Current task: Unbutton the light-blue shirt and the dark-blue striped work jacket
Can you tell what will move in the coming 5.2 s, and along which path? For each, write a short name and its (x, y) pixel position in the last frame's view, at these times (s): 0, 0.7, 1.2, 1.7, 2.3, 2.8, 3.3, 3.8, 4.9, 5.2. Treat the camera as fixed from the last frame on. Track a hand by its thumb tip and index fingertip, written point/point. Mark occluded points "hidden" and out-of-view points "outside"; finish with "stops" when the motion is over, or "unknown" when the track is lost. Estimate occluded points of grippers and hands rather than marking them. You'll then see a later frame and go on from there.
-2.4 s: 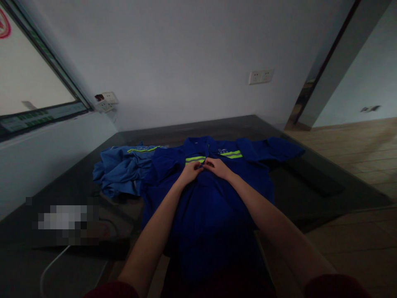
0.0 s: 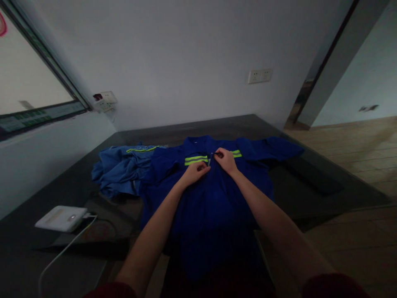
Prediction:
left hand: (211, 168)/(206, 173) (202, 166)/(200, 170) (202, 169)/(204, 165) (203, 171)/(205, 171) (204, 165)/(203, 162) (207, 168)/(202, 172) (207, 172)/(207, 170) (206, 171)/(205, 173) (205, 169)/(203, 174) (204, 169)/(200, 173)
right hand: (214, 155)/(215, 157) (219, 144)/(216, 141) (205, 162)/(208, 166) (204, 167)/(208, 169) (206, 160)/(209, 163) (206, 161)/(210, 164) (205, 163)/(209, 165) (205, 167)/(208, 169) stops

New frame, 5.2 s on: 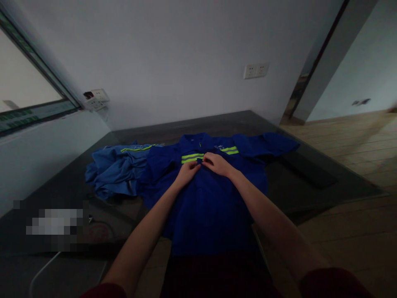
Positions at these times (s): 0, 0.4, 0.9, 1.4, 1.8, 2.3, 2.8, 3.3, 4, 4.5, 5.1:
left hand: (201, 166)/(197, 171) (201, 167)/(197, 172) (201, 167)/(200, 172) (202, 166)/(201, 172) (203, 169)/(202, 173) (200, 163)/(202, 166) (212, 175)/(206, 181) (209, 171)/(204, 171) (201, 166)/(201, 167) (199, 162)/(196, 167) (198, 162)/(196, 167)
right hand: (204, 163)/(204, 164) (203, 164)/(202, 165) (204, 165)/(200, 160) (204, 167)/(200, 164) (205, 169)/(201, 166) (208, 160)/(201, 160) (223, 145)/(220, 144) (223, 150)/(216, 144) (202, 159)/(206, 165) (200, 162)/(205, 165) (200, 163)/(206, 169)

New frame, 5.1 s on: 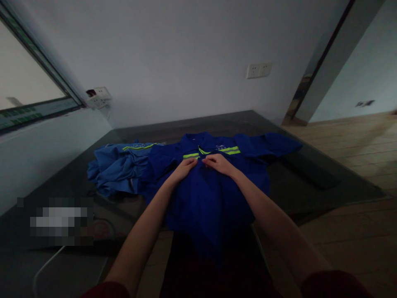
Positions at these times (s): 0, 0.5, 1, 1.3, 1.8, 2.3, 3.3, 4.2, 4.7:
right hand: (201, 162)/(207, 168) (200, 163)/(204, 166) (200, 166)/(204, 166) (201, 164)/(204, 165) (201, 164)/(204, 165) (202, 163)/(205, 164) (201, 168)/(201, 165) (201, 166)/(205, 166) (212, 152)/(214, 153)

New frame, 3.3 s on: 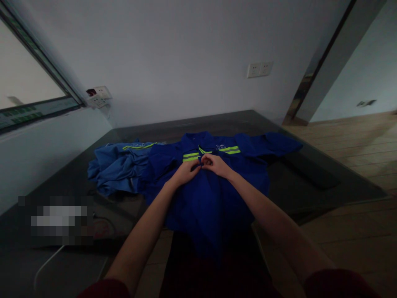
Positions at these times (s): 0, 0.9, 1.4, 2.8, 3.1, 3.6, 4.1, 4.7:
right hand: (201, 168)/(201, 164) (201, 166)/(205, 166) (212, 152)/(214, 152) (200, 161)/(205, 166) stops

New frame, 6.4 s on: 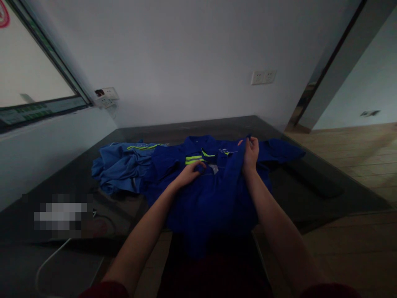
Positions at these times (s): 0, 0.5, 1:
dark-blue striped work jacket: (208, 190) (205, 172) (207, 187)
left hand: (202, 171)/(206, 168) (115, 149)/(111, 143) (139, 136)/(139, 129)
right hand: (247, 137)/(246, 141) (298, 143)/(293, 138) (304, 128)/(308, 122)

